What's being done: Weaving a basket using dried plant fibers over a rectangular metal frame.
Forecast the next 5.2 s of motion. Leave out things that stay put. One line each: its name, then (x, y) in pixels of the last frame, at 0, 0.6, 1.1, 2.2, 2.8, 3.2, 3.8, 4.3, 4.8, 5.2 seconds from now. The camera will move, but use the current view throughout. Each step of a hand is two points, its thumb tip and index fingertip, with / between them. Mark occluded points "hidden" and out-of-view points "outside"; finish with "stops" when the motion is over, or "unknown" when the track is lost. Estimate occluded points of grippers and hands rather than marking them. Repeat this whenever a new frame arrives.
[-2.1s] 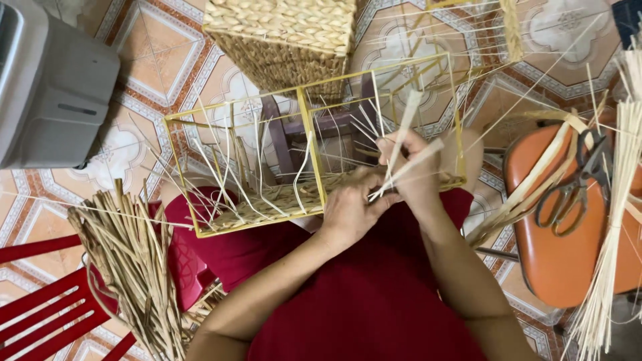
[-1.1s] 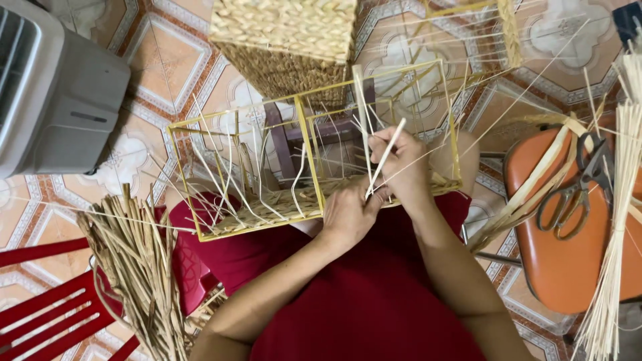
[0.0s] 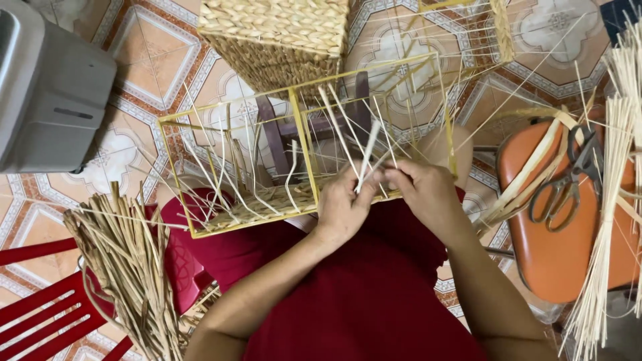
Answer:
partly woven yellow metal basket frame: (307, 148) (305, 146) (313, 155) (317, 162) (317, 164) (318, 162) (314, 160) (307, 158) (308, 162) (310, 154)
left hand: (379, 178)/(379, 175) (383, 204)/(391, 201) (386, 219)/(399, 212) (396, 209)/(399, 212) (403, 219)/(403, 216) (417, 225)/(420, 209) (410, 206)/(399, 198) (392, 200)/(398, 179) (396, 194)/(389, 189) (409, 204)/(414, 198)
right hand: (390, 174)/(388, 167) (401, 189)/(395, 181) (399, 212)/(393, 202) (417, 208)/(402, 202) (423, 219)/(406, 214) (428, 225)/(410, 218) (402, 130)/(384, 122) (401, 124)/(388, 111) (408, 178)/(403, 180) (441, 184)/(427, 177)

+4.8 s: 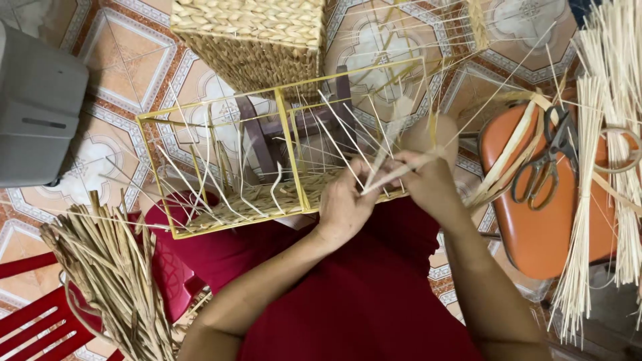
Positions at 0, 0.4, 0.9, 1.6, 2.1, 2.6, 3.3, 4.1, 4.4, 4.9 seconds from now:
partly woven yellow metal basket frame: (291, 152) (291, 144) (295, 142) (293, 144) (286, 146) (281, 145) (281, 146) (296, 159) (297, 159) (280, 145)
left hand: (380, 182)/(374, 177) (394, 191)/(398, 184) (401, 197)/(406, 189) (412, 191)/(410, 182) (390, 185)/(395, 173) (383, 155)/(384, 158) (404, 188)/(410, 176) (412, 203)/(416, 200) (417, 203)/(419, 197) (420, 179)/(409, 165)
right hand: (392, 165)/(387, 167) (424, 169)/(410, 162) (424, 188)/(408, 186) (422, 139)/(402, 132) (395, 95)/(383, 85) (412, 188)/(410, 171) (438, 152)/(431, 147) (434, 184)/(426, 184) (436, 183)/(426, 185) (418, 123)/(410, 107)

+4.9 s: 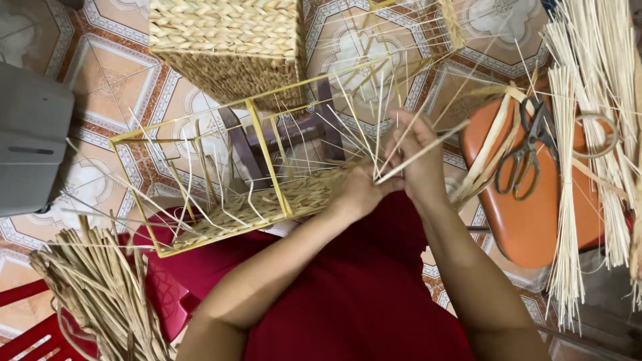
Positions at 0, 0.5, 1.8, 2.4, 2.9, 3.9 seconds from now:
partly woven yellow metal basket frame: (267, 158) (262, 154) (255, 147) (259, 147) (258, 142) (257, 135)
left hand: (404, 185)/(394, 171) (379, 151)/(384, 143) (353, 172)/(359, 188) (362, 181)/(355, 169) (366, 192)/(361, 185) (374, 168)/(362, 172)
right hand: (398, 130)/(390, 116) (397, 162)/(391, 131) (363, 163)/(357, 135) (378, 175)/(369, 168) (389, 181)/(386, 178) (401, 171)/(412, 175)

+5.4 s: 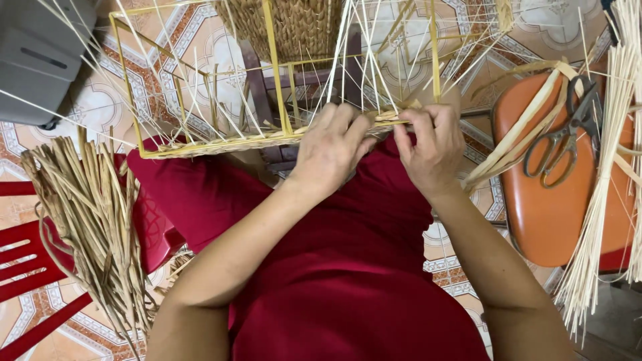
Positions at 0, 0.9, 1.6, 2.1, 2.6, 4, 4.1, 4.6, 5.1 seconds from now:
partly woven yellow metal basket frame: (279, 68) (276, 68) (297, 71) (304, 76) (298, 72) (280, 74) (278, 73) (282, 83) (279, 83)
left hand: (375, 141)/(372, 124) (352, 122)/(346, 108) (343, 136)/(334, 122) (343, 146)/(338, 138) (350, 160)/(345, 145) (230, 162)/(221, 154) (213, 171)/(203, 165) (159, 176)/(145, 163) (151, 175)/(135, 168)
right hand: (396, 123)/(406, 115) (431, 111)/(435, 111) (447, 120)/(440, 110) (479, 123)/(473, 121) (417, 147)/(413, 133) (287, 140)/(283, 137) (287, 145)/(284, 145) (331, 180)/(324, 157) (513, 136)/(538, 133)

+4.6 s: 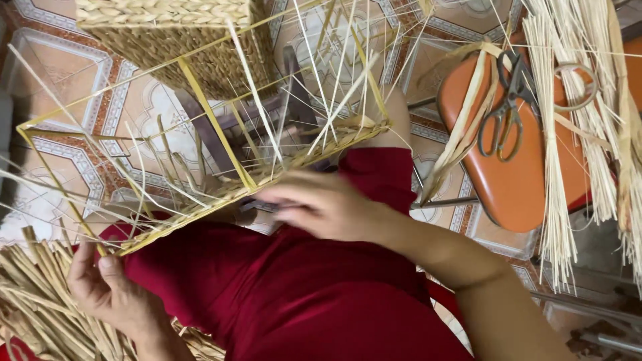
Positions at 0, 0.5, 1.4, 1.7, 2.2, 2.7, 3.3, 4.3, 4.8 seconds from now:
long flat dried fiber strip: hidden (461, 103) (328, 177) (312, 177) (272, 192) (250, 220) (239, 228) (129, 246) (162, 254)
left hand: (104, 255)/(86, 244) (94, 257)/(74, 254) (261, 215)/(273, 199) (219, 227)/(221, 213) (176, 220)/(170, 203) (212, 224)/(199, 201) (199, 216)/(196, 215) (8, 307)/(0, 296) (39, 343)/(32, 337)
right hand: (280, 215)/(265, 196) (445, 123)/(466, 115) (359, 162)/(351, 156) (408, 129)/(409, 120) (381, 160)/(375, 166) (266, 217)/(257, 206) (226, 224)/(222, 217) (280, 215)/(269, 209) (255, 186)/(240, 184)

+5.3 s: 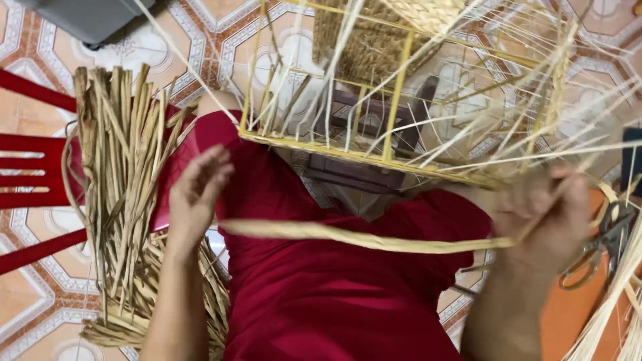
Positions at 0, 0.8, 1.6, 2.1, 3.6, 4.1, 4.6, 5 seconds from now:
partly woven yellow metal basket frame: (397, 98) (413, 119) (415, 101) (418, 106) (413, 109) (402, 106) (421, 106) (423, 118)
long flat dried fiber strip: (421, 246) (462, 220) (515, 232) (374, 255) (328, 197) (288, 220) (397, 239) (436, 218)
left hand: (224, 178)/(222, 150) (261, 162)/(243, 143) (287, 158)/(266, 125) (288, 158)/(276, 128) (255, 149)/(261, 145) (261, 167)/(258, 144) (253, 154)/(257, 139) (264, 141)/(284, 136)
right hand: (574, 180)/(552, 185) (553, 175)/(543, 181) (555, 241)/(542, 230) (334, 220)/(324, 211) (330, 200)/(322, 192) (290, 235)/(281, 214) (415, 247)/(390, 214) (432, 227)/(430, 217)

